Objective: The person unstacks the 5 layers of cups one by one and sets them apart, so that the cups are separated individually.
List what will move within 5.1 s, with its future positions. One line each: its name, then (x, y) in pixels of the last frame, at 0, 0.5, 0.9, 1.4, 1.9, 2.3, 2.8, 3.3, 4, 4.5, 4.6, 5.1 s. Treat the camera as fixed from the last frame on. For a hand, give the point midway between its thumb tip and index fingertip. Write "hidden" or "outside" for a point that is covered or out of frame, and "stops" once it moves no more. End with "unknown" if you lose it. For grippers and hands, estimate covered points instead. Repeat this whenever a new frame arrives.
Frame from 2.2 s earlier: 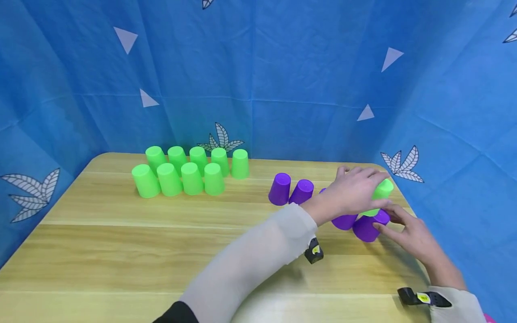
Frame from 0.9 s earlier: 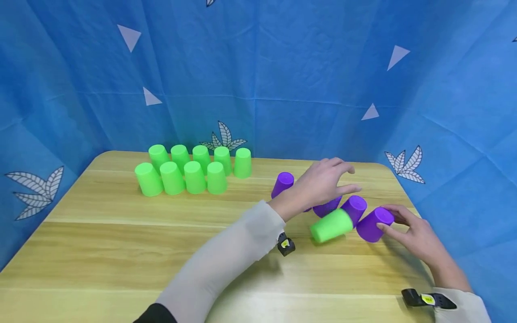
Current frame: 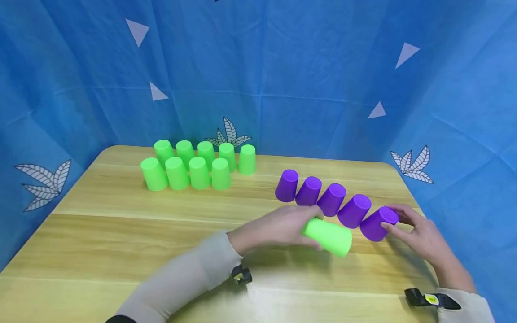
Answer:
green plastic cup: (329, 237) (280, 185) (255, 173) (246, 173) (243, 174) stops
purple plastic cup: (287, 186) (287, 186) (287, 186) (287, 186) (287, 186) (287, 186) (288, 187) (264, 198) (185, 196) (157, 192) (153, 193) (143, 193)
left hand: (321, 236) (281, 180) (260, 167) (252, 168) (250, 169) (272, 164) (297, 178) (270, 187) (191, 185) (162, 181) (159, 182) (148, 182)

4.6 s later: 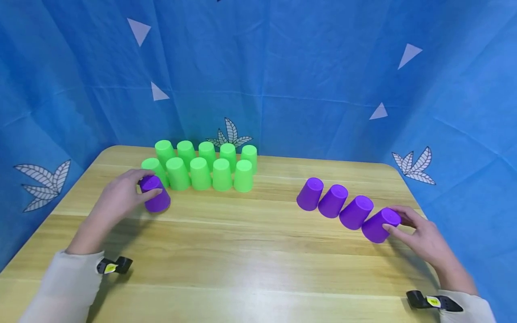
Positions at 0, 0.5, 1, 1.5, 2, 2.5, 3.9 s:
purple plastic cup: (154, 194) (144, 194) (141, 194) (146, 204) stops
purple plastic cup: (310, 194) (310, 194) (310, 194) (310, 194) (310, 194) (310, 194) (269, 201)
left hand: (160, 182) (149, 182) (147, 184) (160, 173) (241, 181) (302, 180) (276, 193)

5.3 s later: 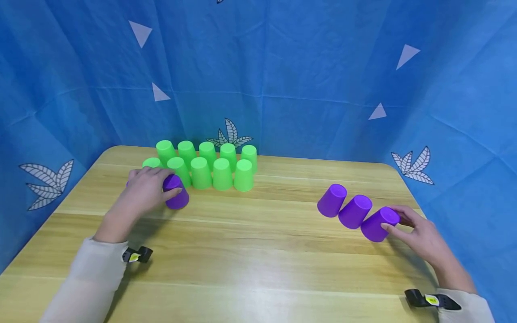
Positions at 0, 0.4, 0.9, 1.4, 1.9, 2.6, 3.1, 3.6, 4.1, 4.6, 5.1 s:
purple plastic cup: (332, 201) (332, 201) (332, 201) (332, 201) (332, 201) (332, 201) (331, 202) (315, 204) (280, 201) (241, 197) (208, 195)
left hand: (181, 182) (174, 182) (175, 179) (204, 180) (271, 183) (339, 189) (342, 193) (325, 194) (289, 191) (250, 188) (216, 184)

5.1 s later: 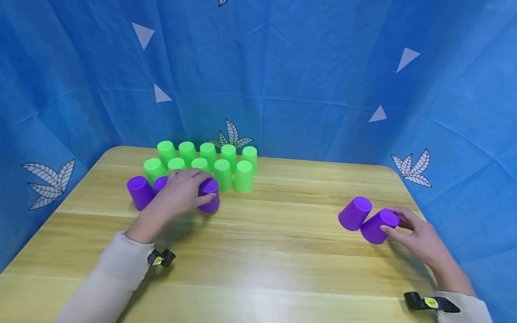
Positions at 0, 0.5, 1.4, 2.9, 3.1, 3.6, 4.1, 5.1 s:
purple plastic cup: (208, 196) (195, 196) (190, 194) stops
purple plastic cup: (355, 214) (355, 214) (355, 214) (355, 214) (355, 215) (349, 217) (312, 209) (233, 196)
left hand: (216, 185) (200, 186) (216, 179) (367, 202) (371, 205) (361, 207) (322, 201) (242, 186)

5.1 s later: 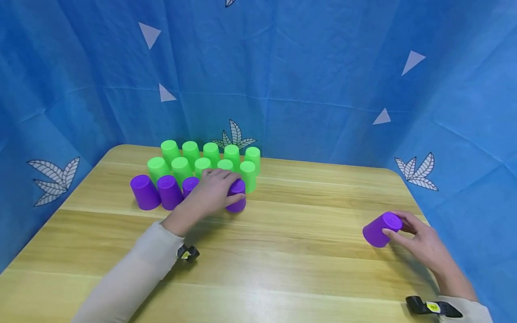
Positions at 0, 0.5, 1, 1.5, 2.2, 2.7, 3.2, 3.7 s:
purple plastic cup: (236, 196) (220, 196) stops
purple plastic cup: (382, 230) (382, 230) (382, 230) (381, 230) (336, 212) (294, 201) (261, 198) (241, 196)
left hand: (245, 186) (229, 184) (225, 185) stops
right hand: (386, 221) (387, 221) (387, 221) (385, 220) (340, 203) (296, 193) (263, 189) (241, 189)

